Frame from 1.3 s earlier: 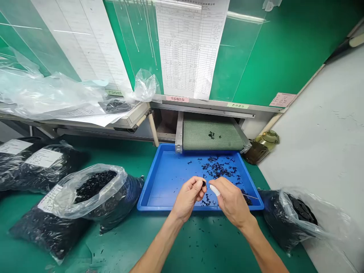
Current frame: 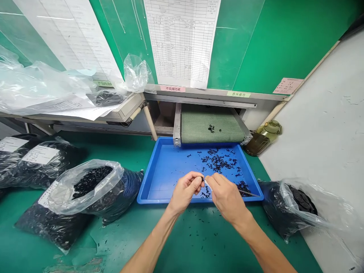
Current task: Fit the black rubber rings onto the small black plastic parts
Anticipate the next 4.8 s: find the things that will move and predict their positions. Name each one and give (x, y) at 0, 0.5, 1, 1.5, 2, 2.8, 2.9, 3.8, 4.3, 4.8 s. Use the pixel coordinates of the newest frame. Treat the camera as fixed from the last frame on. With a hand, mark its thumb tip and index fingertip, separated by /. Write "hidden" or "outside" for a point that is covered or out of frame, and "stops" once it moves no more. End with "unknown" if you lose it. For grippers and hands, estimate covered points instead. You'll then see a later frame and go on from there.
thin metal pick tool: (245, 192) (246, 176) (230, 174) (213, 171) (221, 174) (236, 178) (237, 189) (233, 140) (240, 163) (255, 207)
handful of small black round parts: (202, 180) (195, 175) (192, 178) (202, 156) (198, 176) (196, 182) (196, 181) (188, 179) (198, 176) (203, 190)
left hand: (202, 177)/(204, 178) (196, 172)/(197, 172) (191, 174)/(192, 174) (198, 160)/(199, 157) (198, 176)/(201, 174) (196, 181)/(201, 180) (196, 179)/(200, 178) (189, 173)/(190, 173) (198, 172)/(201, 177) (202, 185)/(207, 188)
right hand: (215, 184)/(206, 187) (224, 155)/(218, 153) (213, 126)/(212, 126) (204, 154)/(204, 158) (213, 182)/(206, 178) (209, 182)/(203, 186) (208, 183)/(201, 185) (212, 133)/(209, 133) (206, 177)/(196, 175) (218, 196)/(209, 196)

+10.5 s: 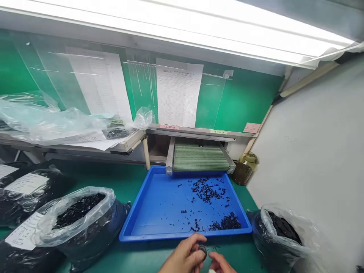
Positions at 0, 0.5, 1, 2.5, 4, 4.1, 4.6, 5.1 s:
handful of small black round parts: (202, 252) (198, 239) (194, 228) (177, 207) (175, 208) (175, 207) (182, 208) (179, 207)

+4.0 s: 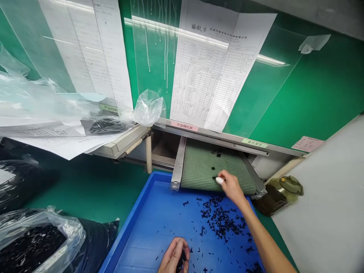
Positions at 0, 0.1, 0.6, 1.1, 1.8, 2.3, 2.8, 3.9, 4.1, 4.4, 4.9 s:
handful of small black round parts: (181, 259) (182, 258) (191, 260) (188, 258) hidden hidden (187, 255) (184, 272) (189, 256) outside outside
left hand: (183, 236)/(187, 246) (185, 237)/(189, 245) (193, 248)/(192, 251) (188, 243)/(191, 248) unknown
right hand: (221, 178)/(218, 177) (217, 199)/(213, 199) (199, 264)/(194, 262) (196, 257)/(189, 253) (227, 181)/(220, 176) (215, 151)/(215, 151) (195, 251)/(188, 246) outside outside outside unknown

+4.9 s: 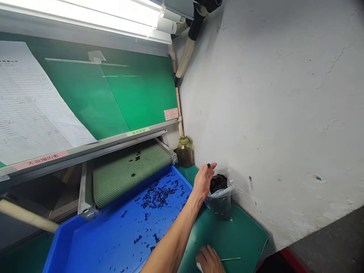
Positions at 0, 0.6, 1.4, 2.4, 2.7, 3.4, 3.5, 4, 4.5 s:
thin metal pick tool: hidden hidden (186, 237) (180, 208) hidden hidden hidden (162, 229) (157, 224)
small black plastic parts with rings: hidden (166, 221) (141, 245) (131, 243) (129, 245) (123, 251) (121, 253) (112, 268) (110, 271)
left hand: (208, 164)/(211, 167) (163, 222)/(167, 218) (135, 247)/(145, 241) (130, 238)/(135, 238) (124, 246)/(127, 245) (119, 251)/(128, 243) (117, 254)/(127, 244) (105, 266)/(119, 270) (102, 267)/outside

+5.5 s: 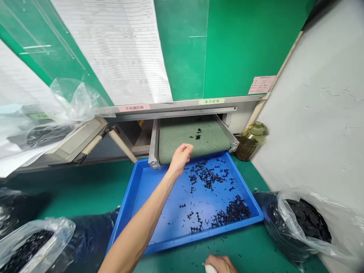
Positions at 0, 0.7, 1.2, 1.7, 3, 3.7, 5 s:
small black plastic part: (198, 137) (198, 137) (201, 131) (205, 182) (202, 237) (197, 210) hidden
left hand: (193, 147)/(194, 149) (198, 138)/(199, 140) (210, 136)/(209, 139) (208, 184)/(208, 182) (197, 246)/(199, 240) (195, 211)/(198, 207) (207, 132)/(204, 135)

